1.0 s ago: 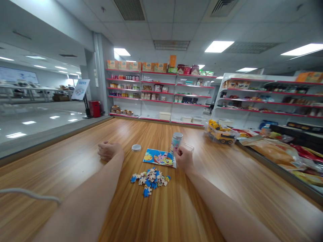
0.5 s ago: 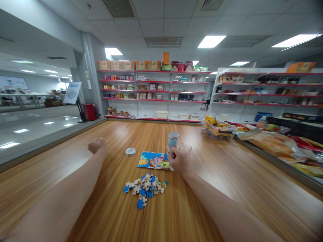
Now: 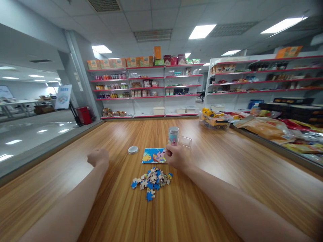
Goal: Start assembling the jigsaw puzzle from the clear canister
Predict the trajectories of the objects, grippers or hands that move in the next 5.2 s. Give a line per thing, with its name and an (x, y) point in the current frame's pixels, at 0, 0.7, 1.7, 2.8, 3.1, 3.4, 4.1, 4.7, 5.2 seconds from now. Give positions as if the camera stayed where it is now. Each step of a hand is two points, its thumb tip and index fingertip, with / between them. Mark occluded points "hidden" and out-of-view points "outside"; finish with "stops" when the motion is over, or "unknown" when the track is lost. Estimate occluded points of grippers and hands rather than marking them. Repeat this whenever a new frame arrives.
pile of jigsaw pieces: (152, 182) (152, 182) (153, 191) (154, 202) stops
left hand: (104, 152)/(102, 153) (120, 150)/(114, 158) (152, 187)/(156, 182) (150, 188)/(150, 186) (150, 188)/(150, 186) (150, 187)/(150, 186) (150, 188)/(150, 186) (150, 188)/(150, 182) (150, 188)/(148, 183)
right hand: (168, 154)/(171, 157) (165, 157)/(169, 160) (159, 173)/(157, 178) (157, 184)/(154, 185) (157, 184)/(154, 184) (155, 185)/(155, 183) (159, 184)/(157, 183) (160, 185)/(154, 183) (158, 187)/(153, 185)

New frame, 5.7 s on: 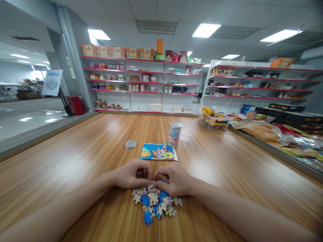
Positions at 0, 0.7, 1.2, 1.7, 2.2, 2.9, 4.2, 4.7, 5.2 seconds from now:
left hand: (151, 186)/(148, 181) (149, 182)/(151, 176) (149, 183)/(150, 179) (150, 178)/(145, 174) (148, 179)/(147, 180) (150, 194)/(150, 187) (148, 199)/(148, 189) (151, 177)/(147, 176) (153, 173)/(151, 172)
right hand: (158, 185)/(155, 183) (159, 173)/(160, 177) (159, 171)/(161, 174) (159, 174)/(157, 173) (159, 192)/(151, 188) (159, 194)/(154, 190) (159, 178)/(160, 180) (155, 185)/(153, 180) (162, 164)/(161, 165)

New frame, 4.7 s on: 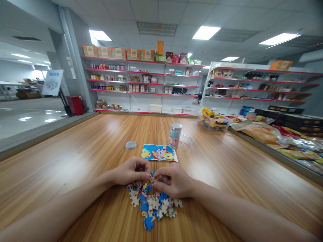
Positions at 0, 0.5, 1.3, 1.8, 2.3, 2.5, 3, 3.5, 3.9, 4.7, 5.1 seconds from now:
left hand: (151, 179)/(147, 177) (153, 174)/(151, 173) (151, 184)/(151, 182) (150, 195)/(152, 192) (147, 208)/(152, 198) (147, 208)/(152, 198) (150, 209)/(155, 199) (150, 210)/(154, 201) (150, 170)/(147, 174) (152, 170)/(148, 175) (139, 180)/(140, 177)
right hand: (155, 186)/(153, 181) (162, 165)/(161, 166) (161, 199)/(151, 199) (164, 197)/(161, 201) (158, 210)/(159, 202) (158, 209)/(159, 202) (159, 210)/(160, 202) (159, 207)/(161, 200) (160, 166)/(164, 168) (163, 166)/(164, 170) (163, 166)/(162, 169)

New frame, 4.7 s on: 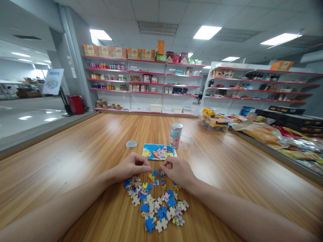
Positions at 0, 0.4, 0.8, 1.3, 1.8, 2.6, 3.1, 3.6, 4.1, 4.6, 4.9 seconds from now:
left hand: (152, 169)/(149, 174) (139, 179)/(141, 177) (140, 185)/(142, 182) (139, 186)/(138, 182) (143, 178)/(143, 173) (145, 180)/(146, 174) (146, 178)/(142, 172) (143, 175)/(141, 171) (141, 181)/(138, 177) (138, 184)/(139, 177) (138, 184)/(138, 176)
right hand: (163, 166)/(164, 169) (163, 165)/(163, 168) (155, 188)/(146, 182) (156, 193)/(150, 193) (157, 179)/(151, 177) (156, 180)/(152, 182) (168, 169)/(158, 171) (165, 169)/(157, 171) (160, 177)/(150, 177) (162, 176)/(154, 181) (162, 172)/(155, 175)

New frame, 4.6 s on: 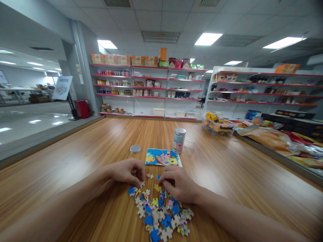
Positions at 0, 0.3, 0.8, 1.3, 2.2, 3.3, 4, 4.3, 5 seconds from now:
yellow jigsaw piece: (157, 188) (157, 188) (157, 188) (157, 188) (156, 191) (157, 197) stops
blue jigsaw piece: hidden hidden hidden hidden hidden (146, 193) (156, 183) (158, 181) (159, 178)
left hand: (142, 190)/(143, 183) (142, 190)/(142, 181) (147, 183)/(145, 180) (149, 184)/(153, 179) (148, 200)/(153, 193) (145, 203)/(147, 192) (155, 185)/(151, 183) (156, 175)/(154, 178) (143, 207)/(151, 195)
right hand: (166, 182)/(158, 187) (166, 178)/(159, 181) (166, 178)/(159, 180) (165, 182)/(156, 183) (165, 186)/(157, 189) (166, 189)/(158, 194) (161, 182)/(160, 189) (162, 178)/(164, 183) (163, 181)/(164, 182)

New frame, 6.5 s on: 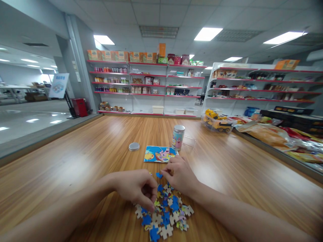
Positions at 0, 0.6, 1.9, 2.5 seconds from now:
yellow and blue jigsaw piece: (154, 210) (154, 178) (155, 169) hidden
left hand: (155, 219)/(151, 208) (154, 182)/(148, 182) (151, 172)/(154, 171) (151, 172)/(154, 174)
right hand: (163, 171)/(166, 176) (168, 173)/(163, 173) (166, 165)/(167, 171) (162, 180)/(158, 180)

